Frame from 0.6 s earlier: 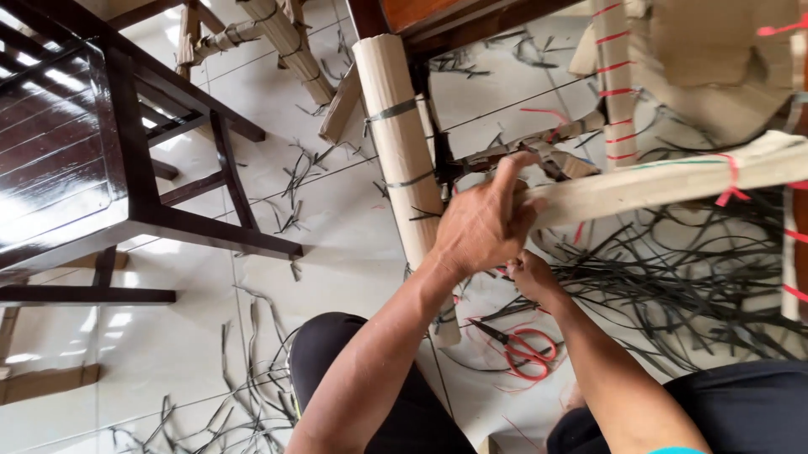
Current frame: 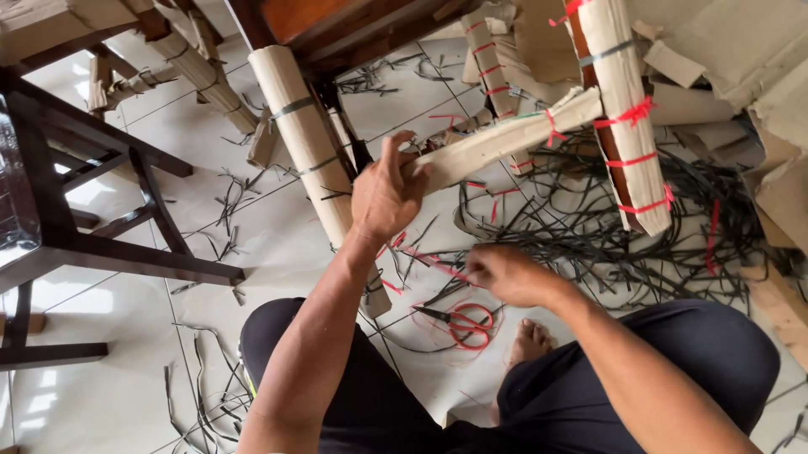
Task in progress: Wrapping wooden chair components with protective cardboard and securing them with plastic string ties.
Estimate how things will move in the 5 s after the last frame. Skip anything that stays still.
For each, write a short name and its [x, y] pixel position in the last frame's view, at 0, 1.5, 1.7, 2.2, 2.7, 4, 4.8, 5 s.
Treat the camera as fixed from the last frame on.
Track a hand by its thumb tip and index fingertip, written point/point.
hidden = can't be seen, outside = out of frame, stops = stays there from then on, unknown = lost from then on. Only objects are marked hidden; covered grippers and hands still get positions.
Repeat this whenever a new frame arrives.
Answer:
dark grey plastic string tie: [423, 351] [423, 351] [423, 351] [412, 339] [457, 245] [451, 181] [441, 192] [440, 193]
left hand: [427, 173]/[415, 138] [209, 258]/[208, 251] [214, 258]/[212, 251] [332, 249]/[338, 235] [441, 259]/[443, 273] [468, 222]/[473, 251] [428, 145]/[420, 168] [429, 148]/[421, 172]
right hand: [474, 277]/[472, 278] [439, 379]/[418, 356] [438, 370]/[423, 350] [419, 340]/[404, 339] [477, 222]/[471, 214] [452, 201]/[433, 196] [448, 186]/[441, 188] [444, 186]/[439, 186]

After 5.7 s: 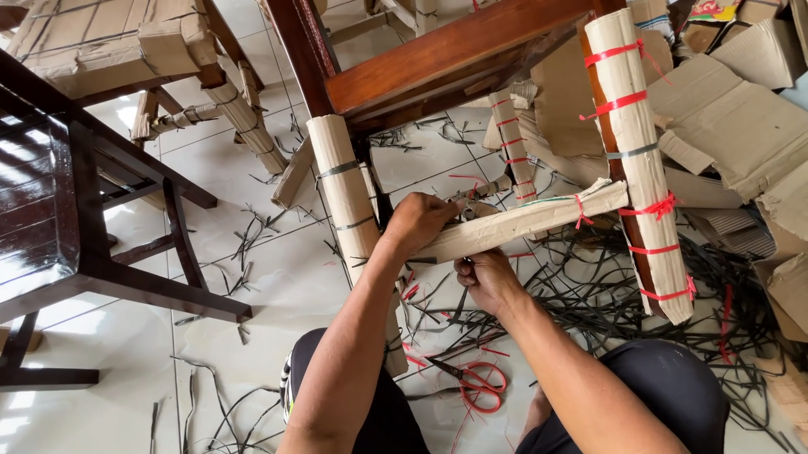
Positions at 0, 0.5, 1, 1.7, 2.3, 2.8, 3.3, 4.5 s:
dark grey plastic string tie: [463, 271] [468, 254] [465, 265] [465, 227] [465, 234] [468, 236] [465, 246] [466, 245]
left hand: [461, 206]/[454, 219] [462, 219]/[466, 226] [477, 239]/[482, 249] [465, 234]/[468, 244] [453, 263]/[445, 239] [458, 257]/[454, 260] [465, 244]/[468, 257] [465, 249]/[458, 266]
right hand: [459, 245]/[456, 247] [480, 259]/[472, 272] [462, 289]/[462, 304] [469, 247]/[451, 244] [478, 227]/[487, 238] [494, 224]/[490, 232] [477, 257]/[475, 259] [480, 265]/[484, 246]

